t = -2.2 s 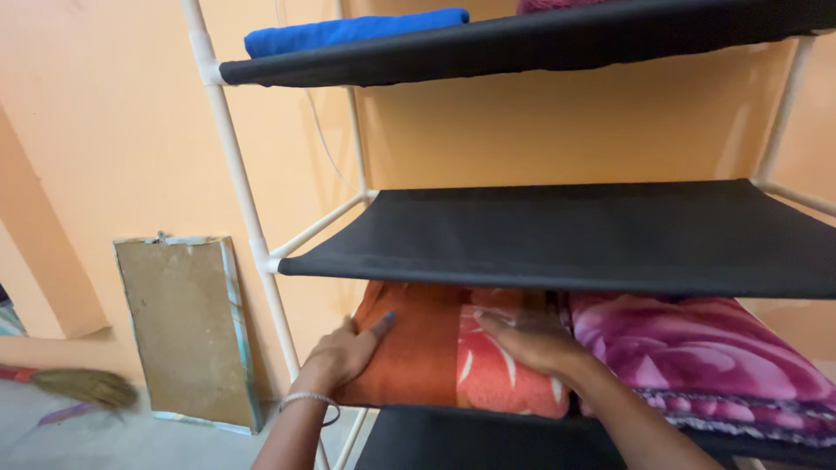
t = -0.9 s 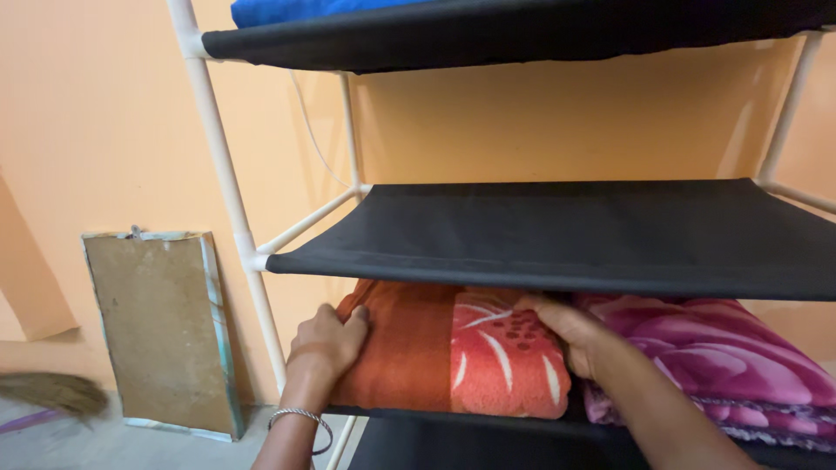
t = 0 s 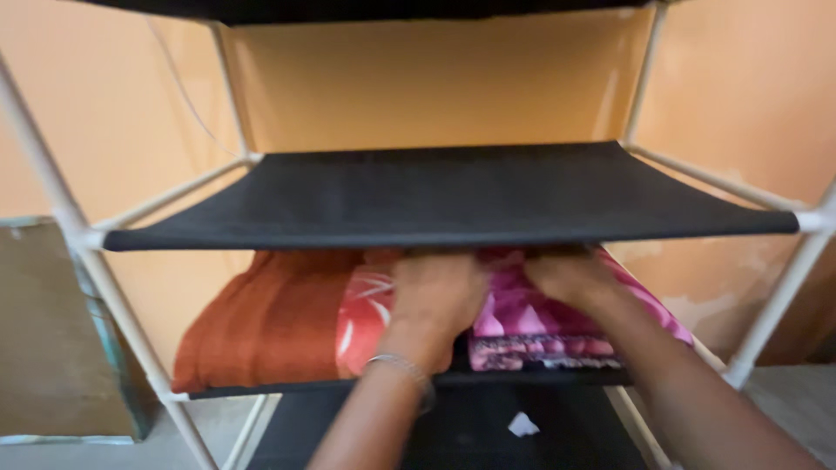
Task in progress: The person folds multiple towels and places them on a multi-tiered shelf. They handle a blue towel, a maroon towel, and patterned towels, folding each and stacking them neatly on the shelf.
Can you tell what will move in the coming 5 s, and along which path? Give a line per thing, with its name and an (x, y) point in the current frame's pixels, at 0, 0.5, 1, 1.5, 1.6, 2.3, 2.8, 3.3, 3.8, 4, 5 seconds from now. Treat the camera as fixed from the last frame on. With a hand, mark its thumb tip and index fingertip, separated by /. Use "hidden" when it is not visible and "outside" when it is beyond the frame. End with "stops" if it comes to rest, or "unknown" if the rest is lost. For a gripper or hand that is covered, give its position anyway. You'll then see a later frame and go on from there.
blue towel: outside outside outside outside outside outside outside outside outside outside (309, 268)
left hand: (477, 266)/(466, 265) (530, 290)/(485, 272) (575, 266)/(538, 234) (543, 292)/(482, 285) (546, 305)/(480, 289) (425, 106)/(378, 169) outside/(48, 3) outside outside outside (148, 218)/(207, 208)
right hand: (522, 261)/(523, 253) (567, 285)/(587, 258) (578, 275)/(572, 244) (582, 298)/(608, 286) (601, 325)/(612, 321) (609, 166)/(621, 149) outside outside outside outside (378, 230)/(383, 217)

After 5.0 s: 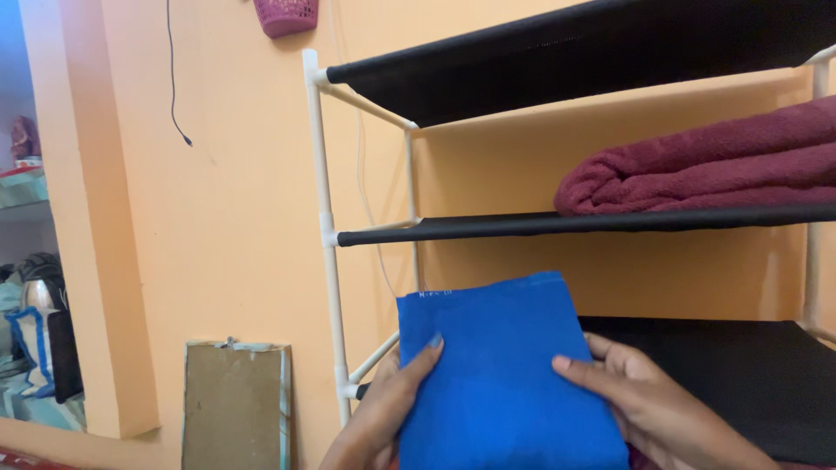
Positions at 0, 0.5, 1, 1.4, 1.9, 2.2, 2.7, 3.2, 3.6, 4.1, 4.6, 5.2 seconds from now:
blue towel: (503, 379) (475, 338) (474, 347) (480, 360) (475, 363) (481, 357) (478, 362) (454, 353) stops
maroon towel: (705, 167) (705, 167) (705, 167) (705, 167) (705, 167) (705, 167) (705, 167) (705, 167) (705, 167) (681, 190) (687, 185) (759, 203)
left hand: (441, 332)/(451, 330) (422, 318)/(425, 308) (424, 337)/(419, 318) (476, 335)/(475, 320) (443, 332)/(421, 316) (441, 331)/(437, 293) (435, 365)/(424, 360) (528, 229)/(512, 240) (567, 165)/(535, 196) (565, 154)/(574, 172) (579, 136)/(591, 145) (610, 100)/(643, 106)
right hand: (555, 358)/(550, 351) (522, 328)/(502, 332) (526, 336)/(539, 337) (479, 341)/(479, 316) (492, 335)/(519, 328) (526, 317)/(533, 312) (533, 367)/(529, 345) (547, 274)/(558, 279) (734, 129)/(757, 133) (824, 95)/(809, 171) (787, 107)/(776, 136) outside

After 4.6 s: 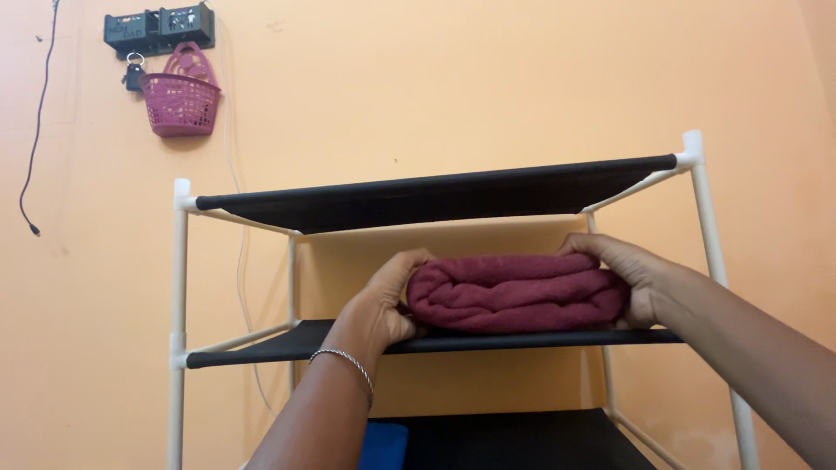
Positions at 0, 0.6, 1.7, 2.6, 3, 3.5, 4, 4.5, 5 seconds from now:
maroon towel: (516, 294) (554, 312) (510, 453) (527, 444) (558, 429) (552, 444) (565, 453) (569, 453) (546, 459)
left hand: (434, 257)/(444, 263) (440, 246)/(466, 247) (433, 448)/(445, 436) (447, 405)/(405, 434) (476, 414)/(476, 410) (463, 404)/(450, 421) (472, 408)/(461, 420) (468, 387)/(461, 406) (465, 391)/(446, 379)
right hand: (558, 250)/(559, 266) (599, 255)/(592, 280) outside/(590, 422) (581, 378)/(577, 383) (581, 367)/(568, 370) (589, 396)/(587, 415) (586, 401)/(576, 420) (606, 407)/(593, 416) (591, 395)/(603, 395)

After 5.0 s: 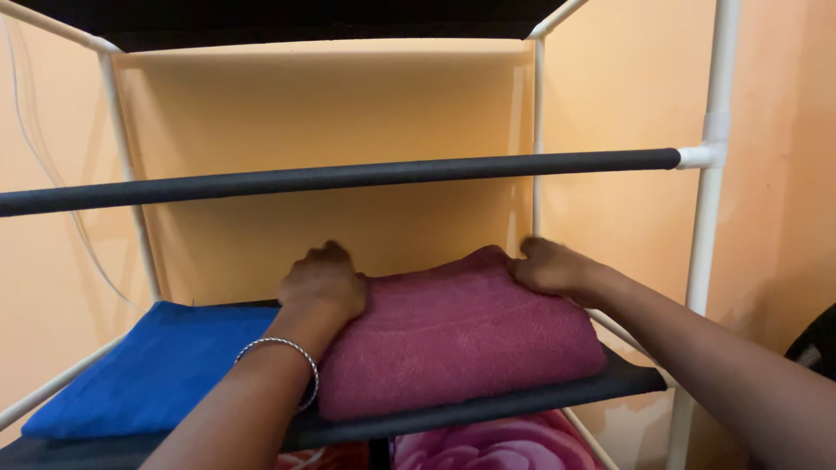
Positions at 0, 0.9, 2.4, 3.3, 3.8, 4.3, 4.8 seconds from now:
pink floral towel: (490, 446) (490, 446) (490, 446) (490, 446) (490, 446) outside (485, 467)
left hand: (358, 276)/(334, 262) (385, 289)/(364, 286) (368, 276)/(355, 287) (270, 281)/(264, 283) outside outside/(408, 465) outside
right hand: (511, 263)/(523, 261) (463, 274)/(462, 271) (488, 261)/(501, 277) (312, 280)/(331, 264) outside outside/(452, 453) (466, 396)/(455, 377)

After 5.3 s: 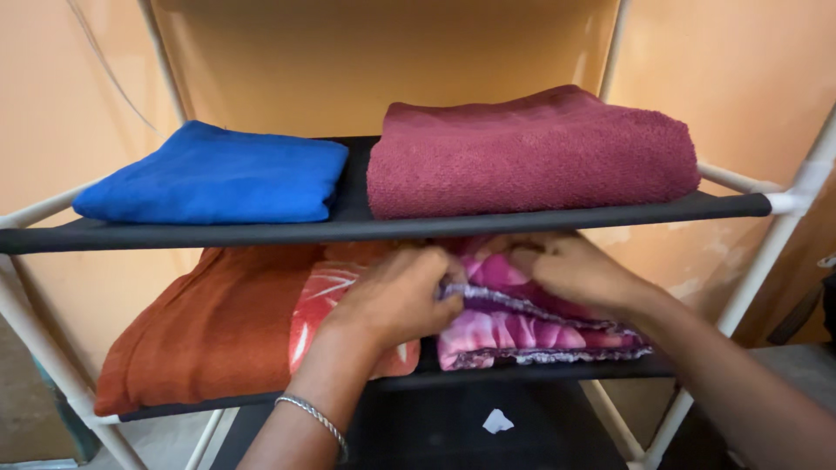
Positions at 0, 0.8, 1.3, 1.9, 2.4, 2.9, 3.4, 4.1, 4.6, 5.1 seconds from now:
pink floral towel: (536, 311) (531, 309) (532, 310) (533, 304) (537, 290) (541, 298) (570, 287) (543, 286) (545, 297) (558, 296)
left hand: (456, 301)/(456, 283) (455, 310)/(448, 289) (431, 281)/(451, 243) (461, 364)/(460, 286) (480, 364)/(487, 285) (475, 289)/(478, 285) (517, 273)/(507, 268) (435, 249)/(452, 251) (454, 316)/(420, 253) (528, 313)/(524, 286)
right hand: (510, 259)/(489, 255) (498, 251)/(493, 243) (475, 275)/(443, 278) (519, 277)/(497, 249) (587, 273)/(604, 283) (613, 252)/(593, 257) (579, 267)/(570, 262) (617, 247)/(581, 251) (590, 276)/(571, 250) (569, 273)/(558, 251)

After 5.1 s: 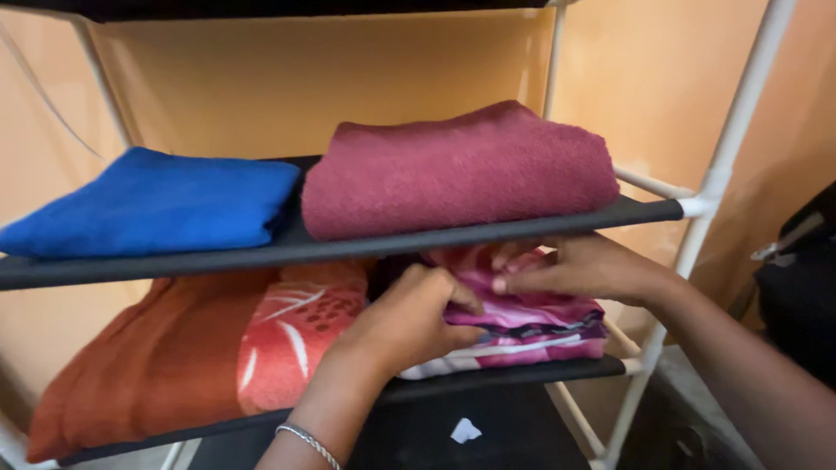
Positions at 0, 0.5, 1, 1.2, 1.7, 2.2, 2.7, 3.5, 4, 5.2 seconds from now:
pink floral towel: (503, 313) (494, 315) (492, 315) (493, 309) (481, 311) stops
left hand: (476, 332)/(473, 305) (454, 302)/(454, 304) (439, 309)/(468, 306) (465, 341)/(466, 317) (465, 359)/(469, 310) (463, 358)/(462, 325) (465, 360)/(460, 319) (453, 334)/(453, 335) (451, 356)/(456, 305) (396, 348)/(411, 334)
right hand: (516, 289)/(508, 267) (531, 325)/(523, 320) (521, 304)/(523, 280) (516, 317)/(505, 305) (509, 356)/(496, 323) (514, 341)/(503, 317) (508, 363)/(515, 355) (498, 361)/(495, 328) (513, 360)/(504, 344) (572, 317)/(567, 312)

